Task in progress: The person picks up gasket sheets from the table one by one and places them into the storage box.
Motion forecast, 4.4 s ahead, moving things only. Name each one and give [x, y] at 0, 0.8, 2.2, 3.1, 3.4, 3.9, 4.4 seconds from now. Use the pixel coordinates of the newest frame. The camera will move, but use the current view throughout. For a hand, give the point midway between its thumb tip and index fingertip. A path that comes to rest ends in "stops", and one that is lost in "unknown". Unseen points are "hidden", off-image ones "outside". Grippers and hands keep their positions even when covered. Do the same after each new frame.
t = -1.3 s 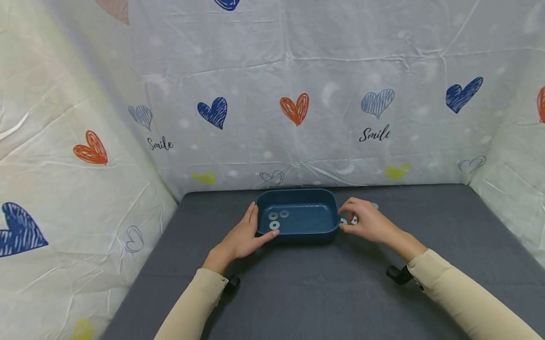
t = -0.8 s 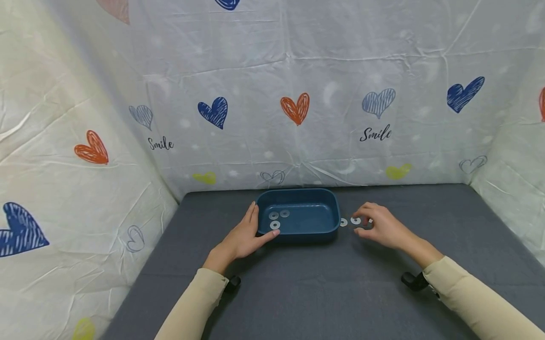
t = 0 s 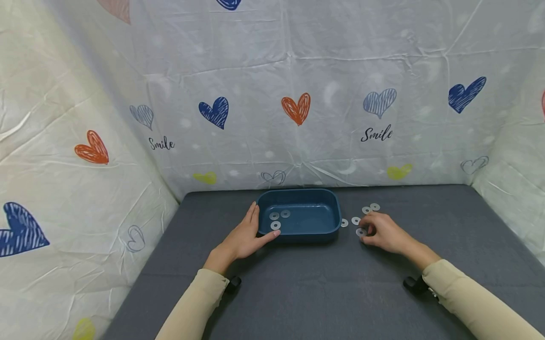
silver metal gasket washer: [360, 231] [359, 231] [360, 227] [347, 218] [338, 215] [325, 213] [311, 214]
right hand: [340, 230] [339, 230] [339, 226] [327, 218] [318, 215] [305, 213] [292, 214]

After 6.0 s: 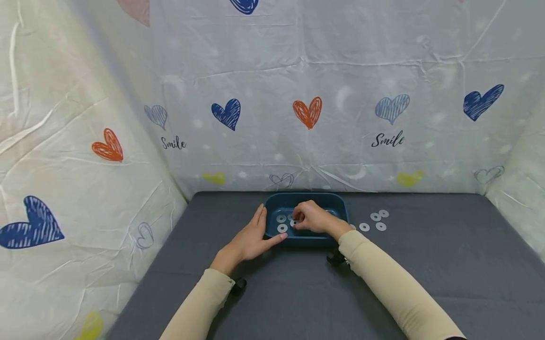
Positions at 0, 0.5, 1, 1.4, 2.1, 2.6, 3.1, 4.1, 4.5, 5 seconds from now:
right hand: [276, 221] [275, 223] [278, 221] [288, 219] [316, 220] [343, 222] [356, 223] [360, 221] stops

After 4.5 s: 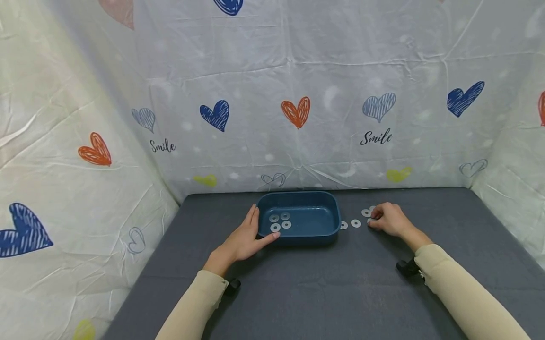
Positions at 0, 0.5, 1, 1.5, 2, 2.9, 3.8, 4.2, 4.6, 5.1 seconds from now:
silver metal gasket washer: [370, 221] [372, 221] [372, 216] [368, 213] [353, 209] [333, 209] [312, 208] [306, 207] [301, 207] [296, 209]
right hand: [350, 220] [352, 221] [351, 215] [346, 212] [333, 210] [313, 210] [292, 208] [287, 206] [282, 206] [278, 209]

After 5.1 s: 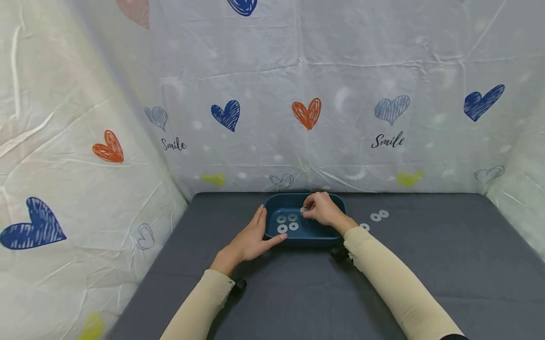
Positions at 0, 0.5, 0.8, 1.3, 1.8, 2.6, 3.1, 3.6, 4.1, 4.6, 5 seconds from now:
right hand: [285, 210] [285, 213] [285, 214] [290, 212] [307, 215] [338, 215] [348, 220] [345, 222] stops

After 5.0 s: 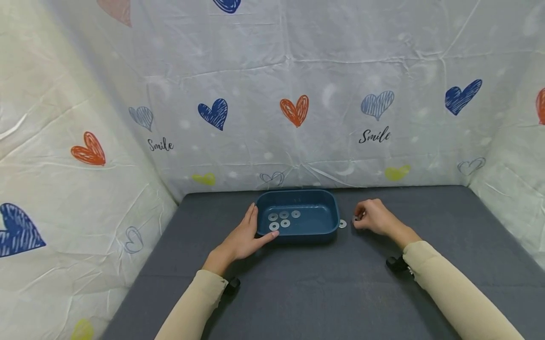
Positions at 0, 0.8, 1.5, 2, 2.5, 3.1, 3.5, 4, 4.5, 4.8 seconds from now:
silver metal gasket washer: [356, 218] [353, 210] [333, 209] [320, 209] [309, 211] [299, 215] [296, 221] stops
right hand: [336, 218] [332, 210] [313, 208] [300, 210] [289, 211] [281, 215] [277, 220] [277, 222] [287, 217] [297, 217]

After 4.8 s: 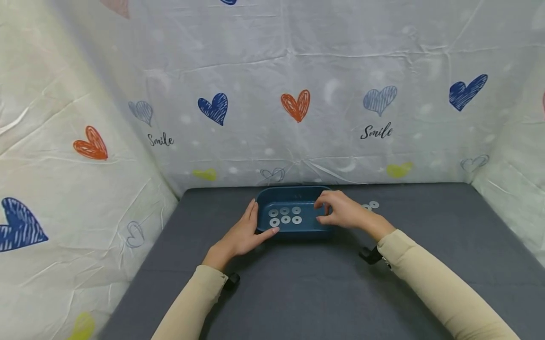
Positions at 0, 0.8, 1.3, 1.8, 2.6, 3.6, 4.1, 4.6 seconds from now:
silver metal gasket washer: [343, 221] [343, 221] [343, 221] [343, 221] [343, 220] [347, 219] [351, 211] [344, 208]
right hand: [297, 214] [324, 214] [329, 216] [326, 217] [323, 219] [328, 219] [331, 211] [324, 208]

